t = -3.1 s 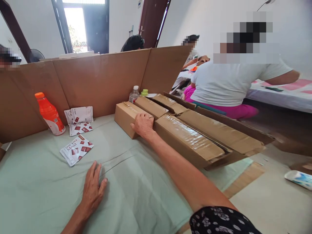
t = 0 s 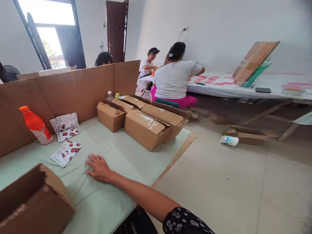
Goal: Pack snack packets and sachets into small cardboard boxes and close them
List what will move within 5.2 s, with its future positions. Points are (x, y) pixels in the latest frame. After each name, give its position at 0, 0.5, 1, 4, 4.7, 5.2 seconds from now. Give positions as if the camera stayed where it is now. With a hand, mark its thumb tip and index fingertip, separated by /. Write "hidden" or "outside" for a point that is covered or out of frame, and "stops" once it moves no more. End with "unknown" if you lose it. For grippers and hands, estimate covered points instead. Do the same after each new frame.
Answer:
small brown cardboard box: hidden hidden (58, 199) hidden (86, 174) (83, 176)
white and brown snack packet: (64, 122) (64, 122) (64, 122) (70, 132) (89, 144) (108, 153)
white and brown snack packet: (66, 152) (66, 155) (86, 145) (80, 146) stops
right hand: (86, 172)/(85, 161) (71, 167)/(67, 156) (85, 152)/(85, 149) (76, 130)/(76, 127) (95, 144)/(97, 143) (102, 154)/(103, 156)

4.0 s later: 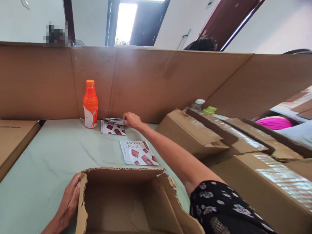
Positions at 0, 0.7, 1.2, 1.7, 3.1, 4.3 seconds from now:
small brown cardboard box: hidden (130, 192) (126, 194) (132, 213) (123, 214) (126, 225)
white and brown snack packet: (115, 122) (148, 158) (182, 194) outside outside outside
white and brown snack packet: (139, 153) (139, 153) (139, 153) (139, 153) (140, 152) (122, 212)
right hand: (122, 122)/(124, 119) (155, 162)/(159, 162) (162, 182)/(163, 186) (305, 191)/(307, 205) (150, 152)/(141, 146) (136, 203)/(126, 196)

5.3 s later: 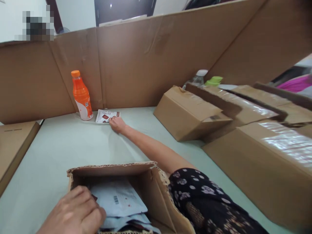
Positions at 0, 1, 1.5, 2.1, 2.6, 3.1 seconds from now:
small brown cardboard box: (127, 201) (119, 216) (116, 215) (107, 211) (104, 193) (150, 207)
white and brown snack packet: (107, 117) outside outside hidden hidden hidden
left hand: (107, 225)/(106, 225) outside outside/(52, 225) (70, 212)/(64, 186) (73, 198)/(77, 183) (111, 201)/(113, 181)
right hand: (108, 126)/(110, 121) (141, 210)/(122, 202) outside/(199, 223) outside/(161, 200) (132, 233)/(119, 184) outside/(173, 211)

